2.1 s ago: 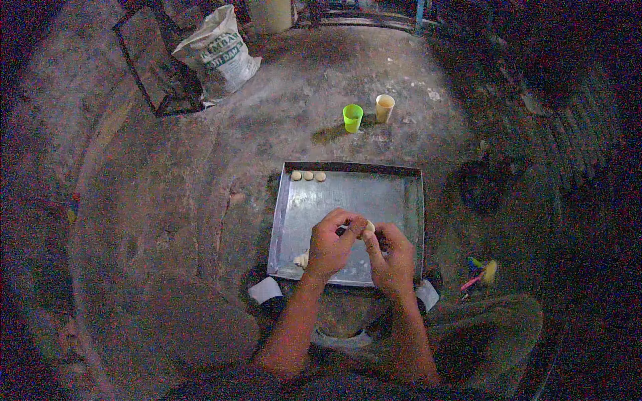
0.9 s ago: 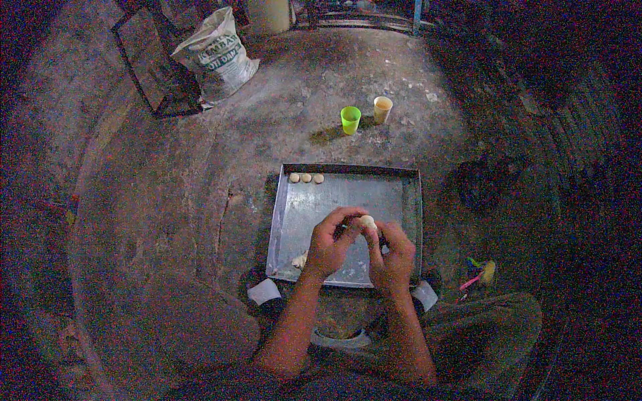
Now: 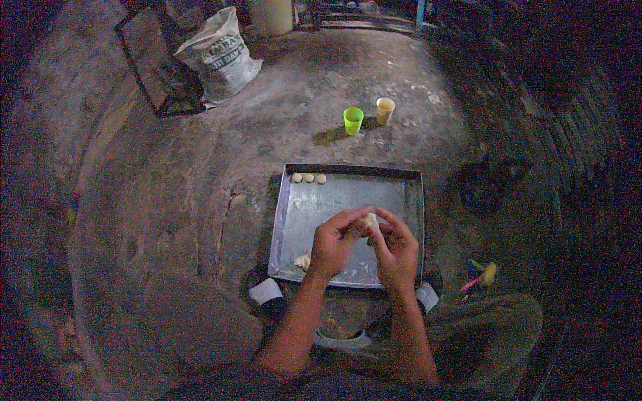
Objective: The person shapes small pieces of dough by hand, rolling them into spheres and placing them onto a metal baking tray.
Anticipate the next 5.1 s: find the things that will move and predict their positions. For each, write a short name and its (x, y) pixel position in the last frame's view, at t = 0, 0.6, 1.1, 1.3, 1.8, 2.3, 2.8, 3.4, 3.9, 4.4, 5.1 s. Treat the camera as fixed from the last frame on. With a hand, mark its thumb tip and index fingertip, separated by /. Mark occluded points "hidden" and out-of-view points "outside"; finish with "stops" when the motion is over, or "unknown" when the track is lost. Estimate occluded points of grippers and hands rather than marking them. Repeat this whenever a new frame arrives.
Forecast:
left hand: (366, 223)/(365, 209) (366, 227)/(364, 219) (363, 220)/(361, 209) (358, 220)/(357, 211) (367, 223)/(363, 215) (371, 221)/(380, 216) (363, 220)/(366, 225) (353, 213)/(357, 219) (370, 222)/(372, 223) (370, 221)/(374, 216) (369, 224)/(369, 218)
right hand: (373, 229)/(378, 213) (379, 225)/(378, 219) (384, 225)/(383, 224) (371, 230)/(373, 224) (374, 229)/(375, 226) (376, 230)/(385, 213) (367, 236)/(373, 217) (368, 235)/(372, 220) (369, 237)/(375, 219) (374, 230)/(388, 222) (376, 231)/(378, 227)

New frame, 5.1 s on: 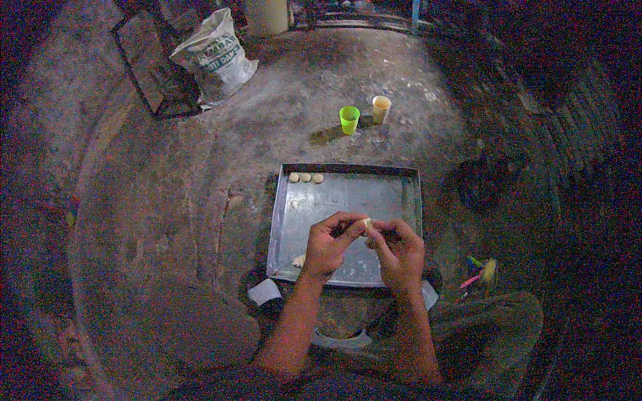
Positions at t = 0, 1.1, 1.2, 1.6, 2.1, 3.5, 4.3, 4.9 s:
left hand: (363, 224)/(363, 218) (365, 226)/(374, 222) (367, 227)/(374, 217) (377, 234)/(379, 218) (371, 224)/(374, 215) (365, 224)/(363, 225) (362, 220)/(361, 225) (359, 224)/(363, 222)
right hand: (369, 231)/(372, 227) (366, 227)/(372, 216) (369, 229)/(369, 222) (389, 225)/(375, 226) (385, 227)/(386, 218) (370, 234)/(374, 234) (370, 230)/(373, 216) (367, 235)/(374, 219)

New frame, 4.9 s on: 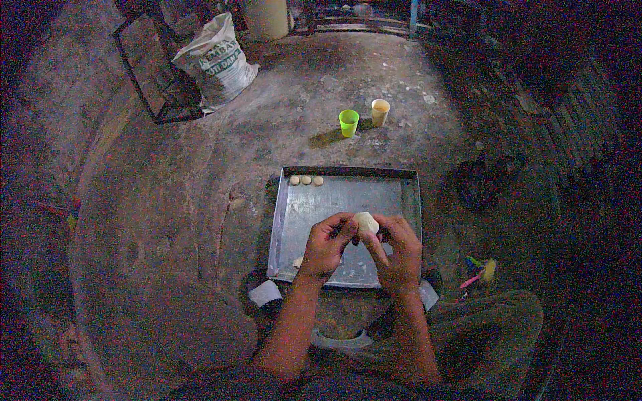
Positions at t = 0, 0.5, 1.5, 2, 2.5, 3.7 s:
small pale dough piece: (366, 224) (364, 222) (369, 224) (379, 237) (372, 232) (370, 225)
left hand: (357, 222)/(361, 221) (358, 220)/(362, 215) (366, 228)/(368, 213) (379, 240)/(385, 224) (375, 232)/(380, 224) (366, 224)/(371, 217)
right hand: (366, 233)/(372, 218) (375, 230)/(368, 235) (372, 234)/(376, 233) (385, 230)/(384, 230) (378, 231)/(383, 222) (376, 232)/(382, 224)

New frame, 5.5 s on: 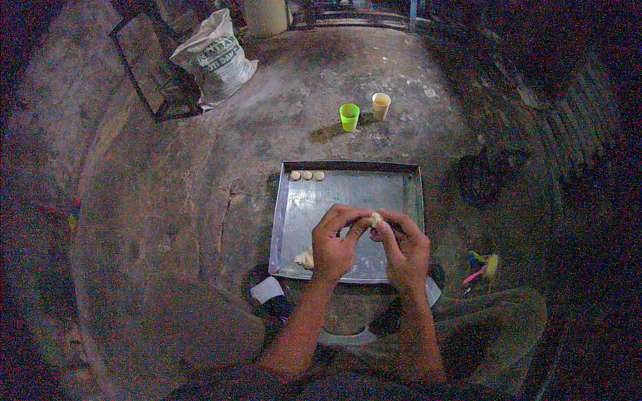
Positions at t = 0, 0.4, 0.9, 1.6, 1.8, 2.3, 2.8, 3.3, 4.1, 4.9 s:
left hand: (369, 221)/(368, 212) (372, 220)/(370, 211) (371, 219)/(370, 204) (369, 220)/(374, 208) (369, 221)/(373, 206) (366, 219)/(371, 205) (360, 223)/(366, 200) (379, 238)/(378, 207) (375, 235)/(367, 203) (366, 220)/(364, 210)

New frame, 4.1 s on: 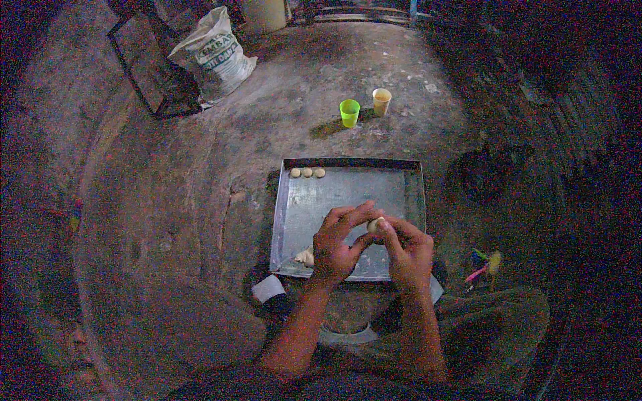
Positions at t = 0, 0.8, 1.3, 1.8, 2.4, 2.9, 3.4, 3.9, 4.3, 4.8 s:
small pale dough piece: (377, 225) (374, 215) (373, 217) (370, 220) (375, 218) (379, 217) (382, 216) (381, 216) (373, 216) (369, 214)
left hand: (376, 234)/(367, 201) (367, 219)/(365, 208) (369, 221)/(369, 208) (364, 219)/(368, 209) (365, 219)/(365, 211) (374, 220)/(371, 208) (375, 224)/(376, 208) (374, 221)/(376, 205) (369, 218)/(368, 209) (366, 218)/(366, 205)
right hand: (382, 225)/(379, 219) (381, 223)/(385, 212) (381, 224)/(387, 212) (380, 225)/(381, 214) (380, 226)/(383, 215) (386, 221)/(392, 211) (387, 219)/(389, 212) (390, 217)/(389, 209) (380, 224)/(383, 215) (379, 224)/(383, 208)

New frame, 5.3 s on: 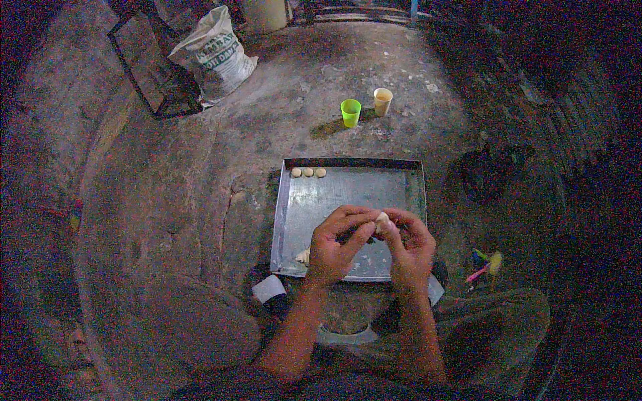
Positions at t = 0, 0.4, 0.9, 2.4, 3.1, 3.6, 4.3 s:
left hand: (373, 229)/(372, 210) (379, 233)/(376, 210) (371, 219)/(369, 208) (368, 215)/(368, 208) (368, 214)/(375, 217) (374, 217)/(377, 209) (363, 216)/(379, 220)

